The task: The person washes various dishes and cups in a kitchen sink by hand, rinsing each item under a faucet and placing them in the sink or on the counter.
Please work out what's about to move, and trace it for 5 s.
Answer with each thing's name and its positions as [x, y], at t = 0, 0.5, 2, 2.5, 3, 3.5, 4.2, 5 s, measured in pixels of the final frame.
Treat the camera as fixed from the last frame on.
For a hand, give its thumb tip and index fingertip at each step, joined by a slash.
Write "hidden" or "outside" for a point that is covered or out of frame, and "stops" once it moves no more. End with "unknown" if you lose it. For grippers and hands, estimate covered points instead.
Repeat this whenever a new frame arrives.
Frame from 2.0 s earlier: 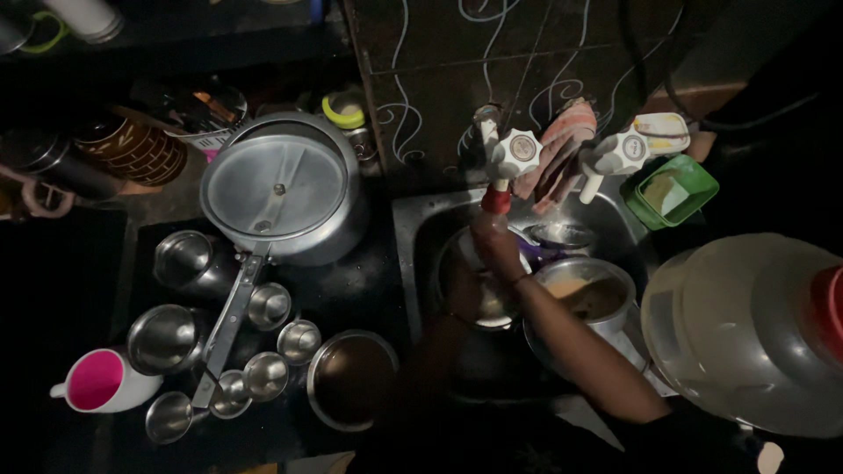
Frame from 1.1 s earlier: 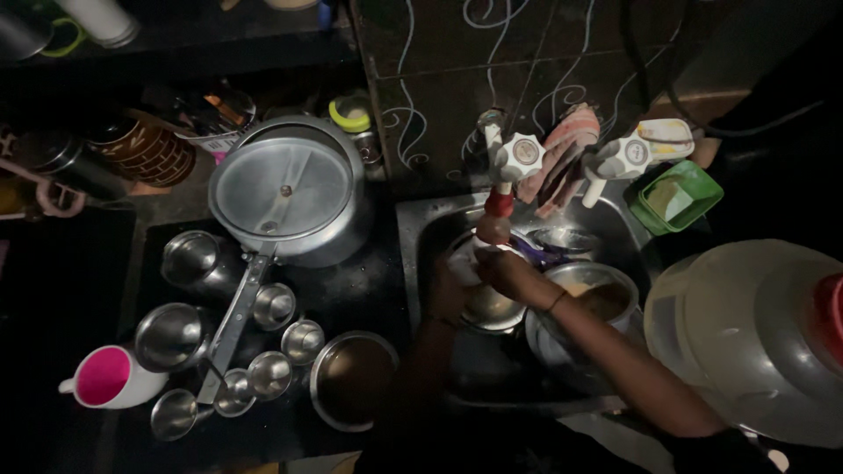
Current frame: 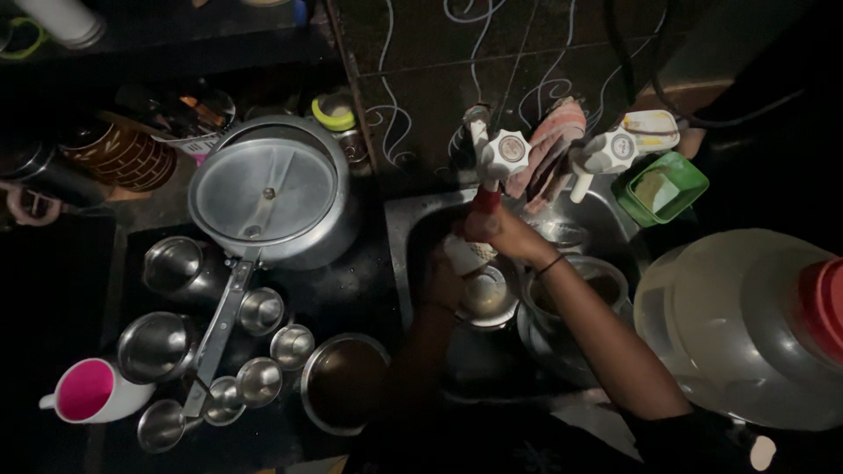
white patterned mug: [468, 253] [467, 248] [466, 239] [459, 243] [473, 248] [508, 267] [488, 306] [306, 381]
left hand: [482, 259]/[473, 248] [485, 259]/[475, 247] [477, 264]/[465, 240] [480, 259]/[467, 237] [483, 260]/[471, 239] [488, 271]/[479, 246] [467, 322]/[464, 301] [325, 420]/[314, 400]
right hand: [472, 225]/[468, 224] [474, 233]/[478, 220] [480, 231]/[480, 227] [492, 244]/[477, 231] [491, 238]/[492, 228] [523, 256]/[520, 246] [515, 292]/[500, 279] [525, 275]/[515, 283]

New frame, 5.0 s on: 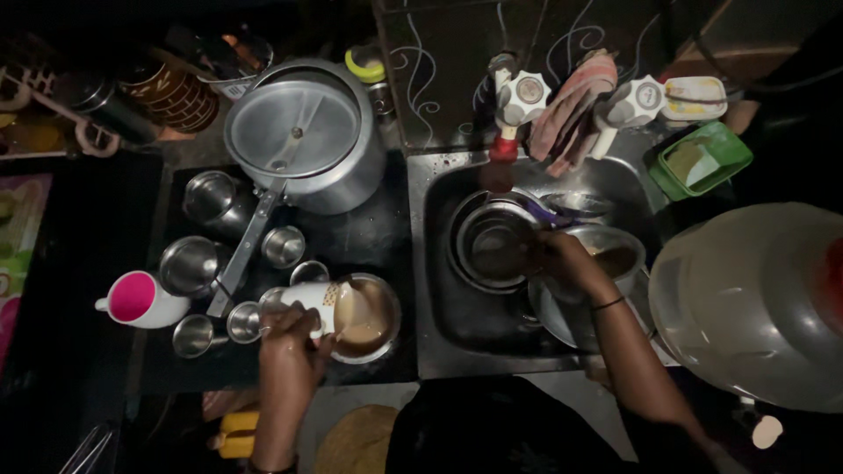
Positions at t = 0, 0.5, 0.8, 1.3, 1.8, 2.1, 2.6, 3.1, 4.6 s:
white patterned mug: [316, 308] [313, 312] [317, 324] [67, 227] [143, 224] [147, 215] [153, 221] stops
aluminium pot: [595, 265] [595, 265] [595, 265] [595, 265] [595, 265] [595, 265] [589, 264] [552, 246] [492, 198]
left hand: [328, 339]/[320, 319] [325, 354]/[324, 332] [303, 358]/[281, 371] [74, 228]/[89, 241] [130, 222]/[143, 229] [151, 224]/[149, 226] [147, 234]/[138, 237] [49, 224]/[44, 235] [479, 172]/[487, 163]
right hand: [537, 235]/[527, 243] [526, 234]/[515, 238] [520, 230]/[503, 237] [506, 245]/[496, 239] [499, 254]/[500, 243] [520, 233]/[523, 227] [564, 303]/[579, 287] [565, 278]/[573, 280] [476, 246]/[469, 232]

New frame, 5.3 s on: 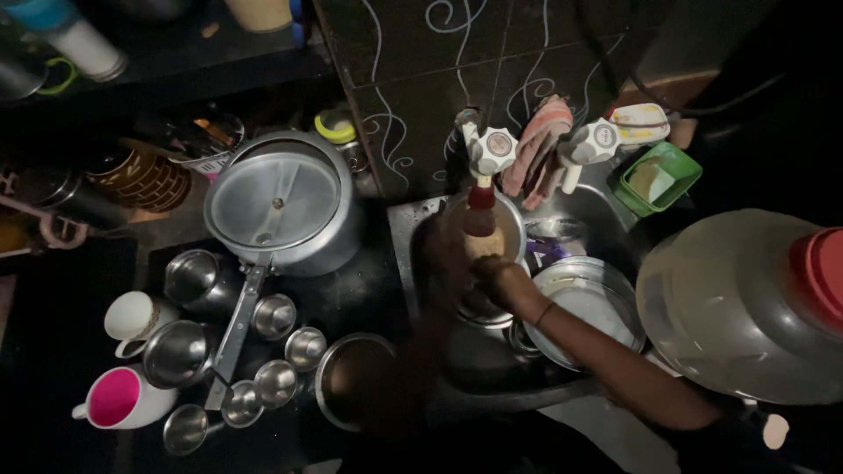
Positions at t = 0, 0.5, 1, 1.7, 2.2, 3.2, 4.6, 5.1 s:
aluminium pot: [482, 237] [481, 240] [480, 274] [480, 262] [483, 260] [494, 248] [329, 387] [323, 392]
left hand: [465, 228]/[465, 217] [467, 232]/[469, 219] [466, 232]/[468, 219] [463, 233]/[466, 219] [460, 233]/[462, 216] [461, 225]/[467, 213] [288, 380]/[278, 360] [317, 405]/[323, 370]
right hand: [481, 286]/[472, 273] [484, 286]/[473, 276] [490, 260]/[475, 253] [478, 257]/[470, 243] [474, 274]/[464, 266] [460, 279]/[458, 271] [458, 225]/[458, 233] [460, 227]/[453, 225]

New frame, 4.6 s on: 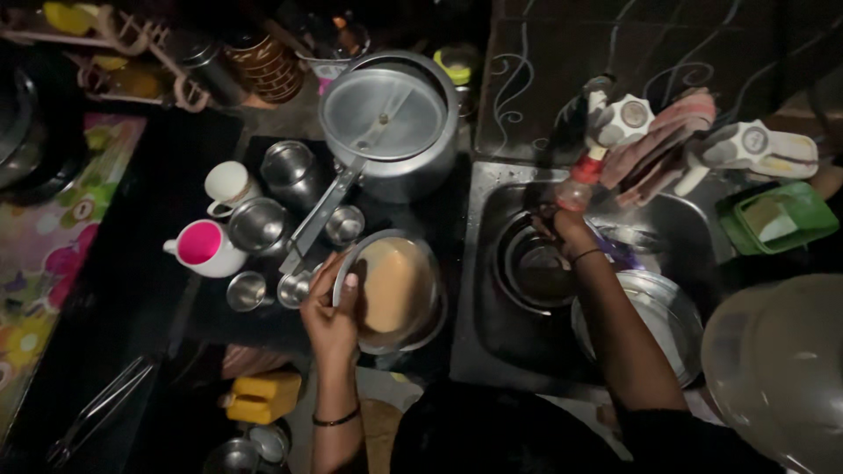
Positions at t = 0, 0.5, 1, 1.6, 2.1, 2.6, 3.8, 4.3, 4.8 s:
aluminium pot: [387, 290] [382, 289] [404, 308] [496, 244] [558, 242] [566, 231] [558, 224] [554, 226] [551, 232]
white tap knob: [627, 118] [627, 118] [627, 118] [627, 118] [620, 129] [610, 131] stops
left hand: [353, 271]/[348, 252] [370, 303]/[386, 274] [427, 363]/[435, 354] [464, 231]/[465, 214] [543, 209]/[551, 198] [549, 206]/[557, 198] [538, 209]/[540, 186] stops
right hand: [539, 201]/[536, 209] [539, 204]/[532, 201] [539, 207]/[532, 200] [558, 212]/[557, 208] [619, 154]/[637, 94] [567, 239]/[570, 235] [523, 238]/[522, 226] [522, 239]/[523, 226] [522, 250]/[525, 236]

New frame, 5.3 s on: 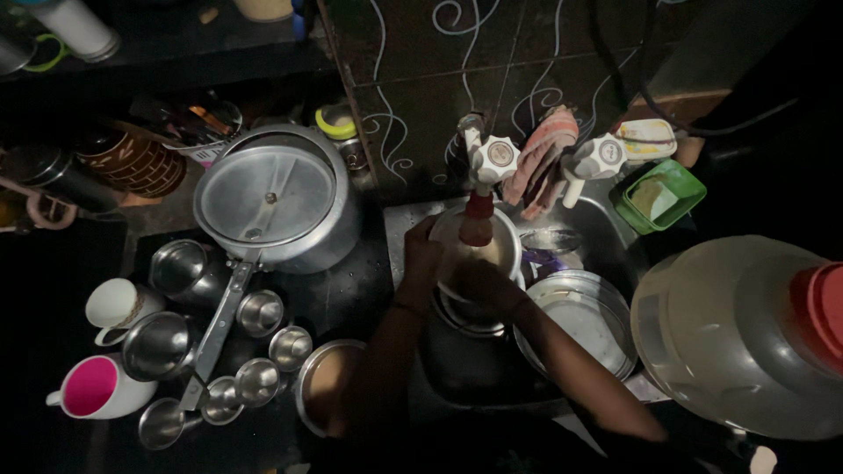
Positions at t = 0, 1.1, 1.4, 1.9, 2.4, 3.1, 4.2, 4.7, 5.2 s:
aluminium pot: [476, 253] [484, 278] [481, 288] [495, 296] [275, 318] [96, 230] [138, 240] stops
small steel plate: [551, 238] [551, 238] [551, 238] [551, 238] [535, 237] [473, 261] [460, 261] [473, 256] [480, 262]
left hand: [443, 244]/[452, 213] [452, 240]/[451, 226] [458, 242]/[465, 246] [468, 266]/[476, 258] [253, 368]/[235, 331] [119, 239]/[104, 234] [89, 205]/[47, 183] [429, 250]/[414, 241] [455, 256]/[450, 250]
right hand: [458, 275]/[454, 259] [468, 284]/[469, 282] [512, 263]/[505, 265] [546, 256]/[545, 242] [552, 262]/[547, 254] [484, 294]/[484, 295] [473, 300]/[471, 293] [487, 292]/[484, 287] [473, 301]/[474, 292]

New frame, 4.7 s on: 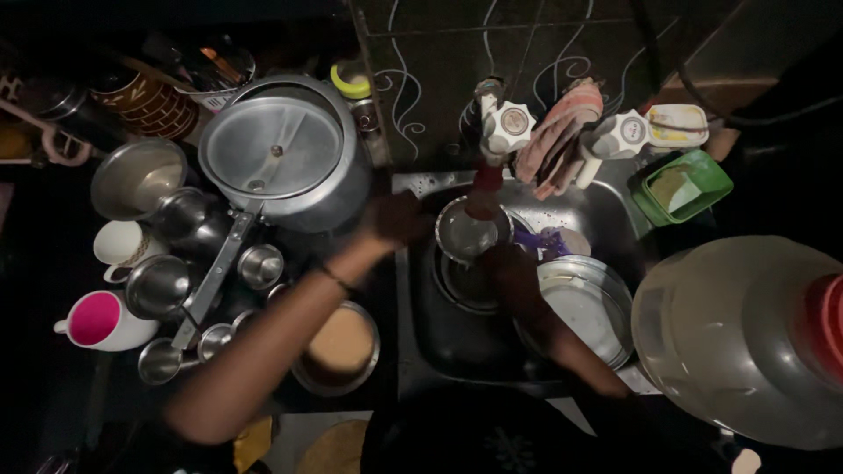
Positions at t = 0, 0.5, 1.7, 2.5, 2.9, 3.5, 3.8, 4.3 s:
small steel plate: [473, 229] [481, 237] [484, 253] [483, 255] [478, 253] [474, 241] [488, 249] [485, 248]
left hand: [430, 219]/[416, 210] [458, 229]/[455, 223] [478, 249]/[482, 229] [507, 267]/[513, 248] [507, 271]/[513, 253] [484, 226]/[487, 212] stops
right hand: [485, 268]/[483, 263] [470, 275]/[473, 267] [512, 227]/[511, 223] [506, 221]/[496, 218] [504, 223]/[489, 224] [469, 240]/[462, 228] [485, 217]/[483, 207] [479, 251]/[472, 236]

